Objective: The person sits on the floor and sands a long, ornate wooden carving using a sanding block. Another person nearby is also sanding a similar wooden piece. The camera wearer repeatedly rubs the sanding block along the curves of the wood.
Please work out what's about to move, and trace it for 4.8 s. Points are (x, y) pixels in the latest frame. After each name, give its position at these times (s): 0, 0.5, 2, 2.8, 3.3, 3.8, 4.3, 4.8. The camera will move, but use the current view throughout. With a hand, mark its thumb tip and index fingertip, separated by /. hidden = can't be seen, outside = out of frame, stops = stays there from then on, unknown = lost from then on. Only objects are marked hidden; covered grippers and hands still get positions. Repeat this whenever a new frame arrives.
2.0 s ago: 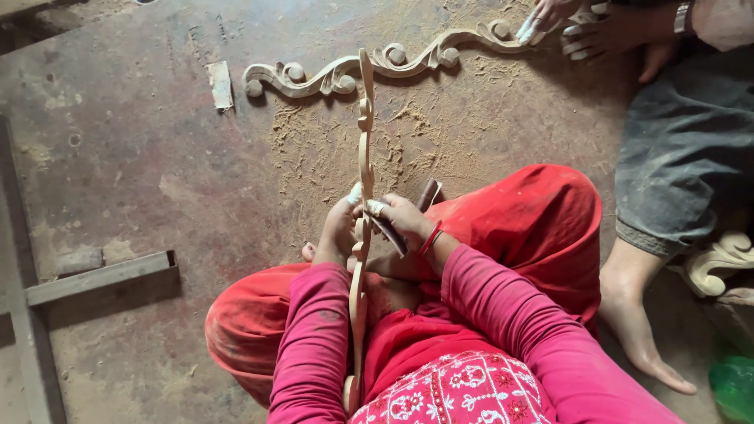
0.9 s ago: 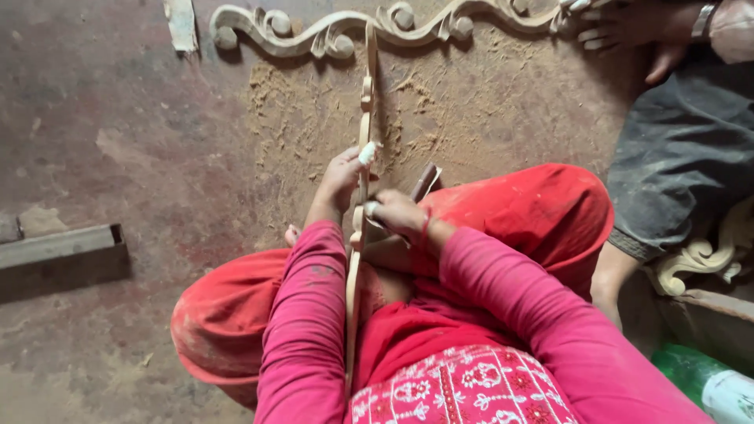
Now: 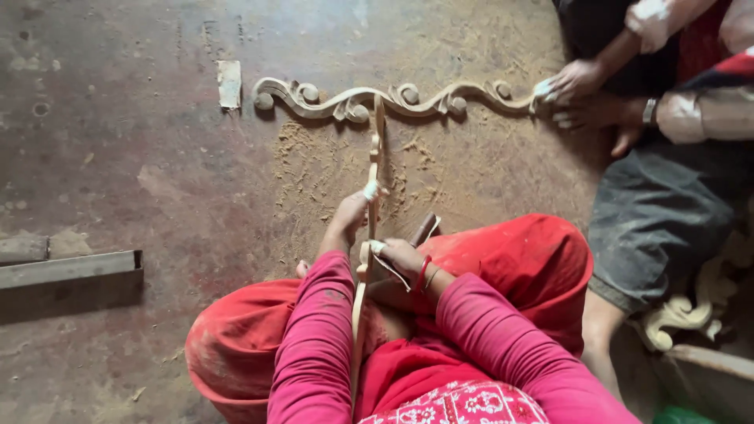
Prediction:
folded dark brown sandpaper: (390, 269) (383, 259) (377, 213) (375, 237) (383, 238) (376, 213) (383, 204) (384, 168)
left hand: (373, 190)/(380, 200) (377, 193)/(384, 202) (371, 259)/(357, 255) (368, 270)/(372, 261) (370, 269)/(375, 262) stops
right hand: (373, 240)/(372, 245) (369, 238)/(373, 241) (364, 210)/(374, 209) (360, 216)/(371, 213) (366, 221)/(377, 215) (367, 226)/(378, 225) (374, 213)/(383, 214) (367, 174)/(374, 177)

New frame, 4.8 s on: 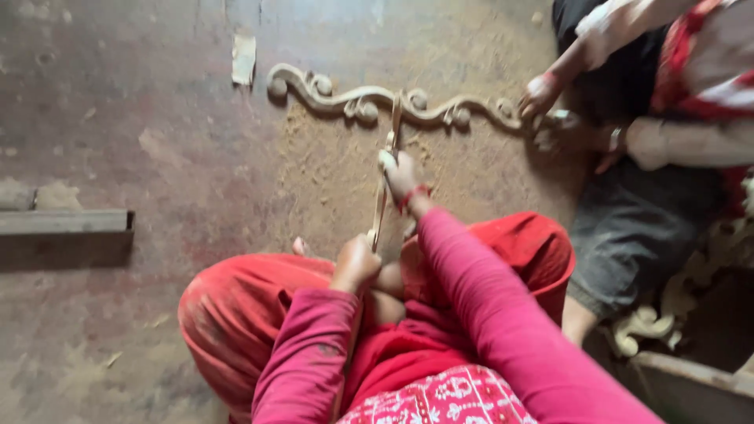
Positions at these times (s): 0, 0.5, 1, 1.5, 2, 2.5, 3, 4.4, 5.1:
long carved wooden scroll strip: (373, 239) (372, 238) (365, 246) (385, 206) (388, 193) (396, 214) (400, 212) (398, 203) (374, 209)
folded dark brown sandpaper: (392, 160) (388, 166) (371, 184) hidden hidden hidden hidden hidden hidden
left hand: (372, 254)/(377, 246) (370, 248)/(373, 241) (365, 260)/(367, 254) (396, 233)/(389, 222) (402, 226)/(396, 222) (410, 246)/(402, 233) (410, 223)/(409, 220) (403, 216)/(400, 214) (385, 228)/(379, 211)
right hand: (376, 164)/(381, 169) (377, 153)/(380, 163) (368, 176)/(369, 187) (370, 165)/(379, 174) (364, 168)/(385, 161) (379, 165)/(396, 160) (368, 178)/(392, 177) (369, 190)/(385, 179) (346, 161)/(365, 164)

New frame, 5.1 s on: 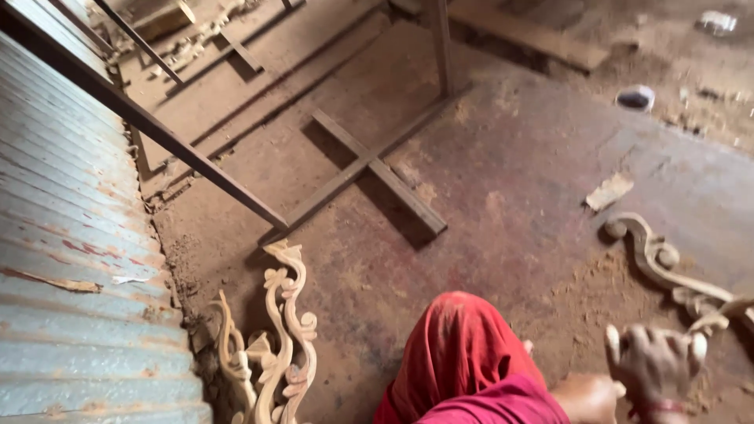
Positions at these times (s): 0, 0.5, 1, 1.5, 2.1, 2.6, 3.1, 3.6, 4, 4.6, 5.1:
long carved wooden scroll strip: (620, 387) (627, 394) (623, 393) (624, 407) (625, 410) (615, 410) (578, 389) (578, 387) (580, 386) (588, 389) (591, 391)
left hand: (616, 416)/(624, 396) outside/(626, 400) outside/(625, 400) outside/(629, 416) outside/(626, 416) outside/(608, 421) (567, 404)/(581, 389) (568, 397)/(583, 390) (569, 399)/(581, 393) (576, 401)/(592, 396) (583, 405)/(595, 401)
right hand: (626, 320)/(648, 340) (648, 325)/(664, 340) (657, 302)/(667, 312) (634, 329)/(665, 347) (621, 343)/(648, 354) (622, 327)/(652, 311) (618, 309)/(644, 310) (616, 316)/(629, 308) (642, 324)/(637, 312) (694, 341)/(722, 351) (686, 386)/(682, 380)

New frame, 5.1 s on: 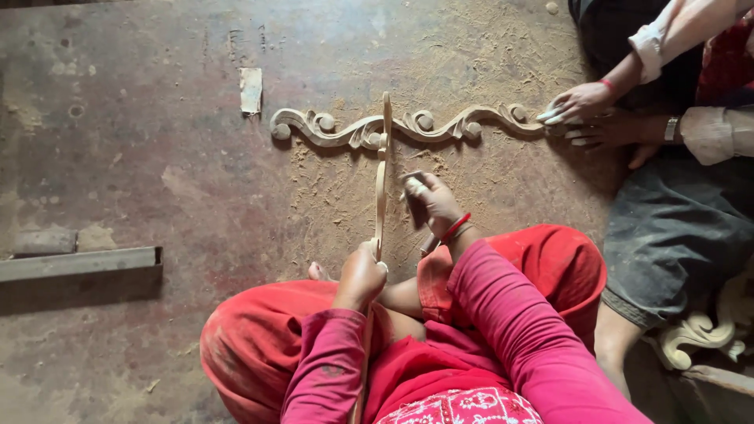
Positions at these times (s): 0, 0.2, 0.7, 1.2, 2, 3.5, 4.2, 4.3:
long carved wooden scroll strip: (376, 247) (374, 245) (375, 227) (388, 226) (376, 253) (385, 262) (384, 243) (384, 244)
folded dark brown sandpaper: (416, 205) (387, 211) (379, 210) (393, 181) (407, 210) (399, 201) stops
left hand: (379, 261)/(383, 249) (375, 263)/(379, 252) (385, 250)/(384, 237) (395, 254)/(393, 233) (381, 270)/(382, 255) (385, 274)/(385, 261) (384, 262)/(385, 245) (385, 262)/(385, 246)
right hand: (409, 187)/(405, 184) (378, 214)/(383, 215) (383, 194)/(393, 195) (385, 173)/(393, 174) (406, 185)/(400, 186) (394, 179)/(394, 184) (393, 184)/(397, 185) (396, 180)/(402, 183)

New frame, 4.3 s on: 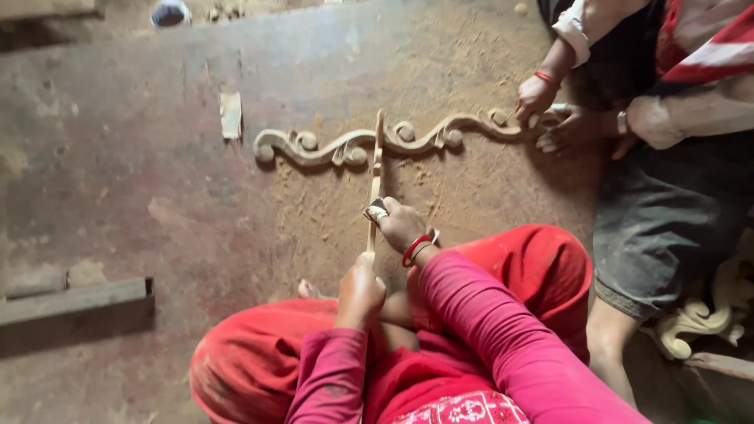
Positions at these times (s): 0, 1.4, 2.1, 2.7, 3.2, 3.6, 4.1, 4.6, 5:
folded dark brown sandpaper: (377, 211) (381, 186) (390, 196) (389, 216) (392, 209) (394, 175) (392, 180) (394, 193) (398, 191)
right hand: (375, 195)/(381, 197) (377, 197)/(380, 194) (384, 182)/(381, 188) (376, 208)/(381, 206) (382, 208)/(387, 206) (384, 180)/(391, 184) (385, 178)/(391, 179) (380, 184)/(385, 193) (383, 181)/(386, 190)

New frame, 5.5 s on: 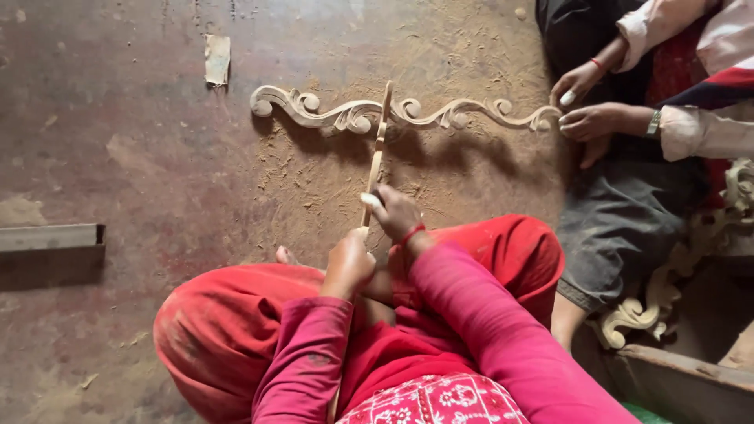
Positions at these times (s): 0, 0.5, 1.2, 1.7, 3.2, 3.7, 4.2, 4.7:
long carved wooden scroll strip: (362, 236) (364, 238) (345, 244) (343, 245) (356, 234) (346, 234) (344, 226) (349, 227)
folded dark brown sandpaper: (377, 197) (388, 160) (361, 202) (376, 208) (393, 176) (363, 194) (358, 195) (366, 202)
left hand: (363, 245)/(366, 227) (366, 252)/(371, 239) (361, 269)/(342, 258) (360, 227)/(360, 218) (360, 225)/(366, 220) (361, 232)/(358, 228) (349, 228)/(349, 233) (359, 226)/(359, 234)
right hand: (363, 195)/(370, 192) (378, 166)/(383, 170) (354, 193)/(349, 203) (367, 189)/(365, 188) (386, 159)/(387, 159) (352, 197)/(350, 189) (349, 199)/(356, 193) (358, 198)/(363, 195)

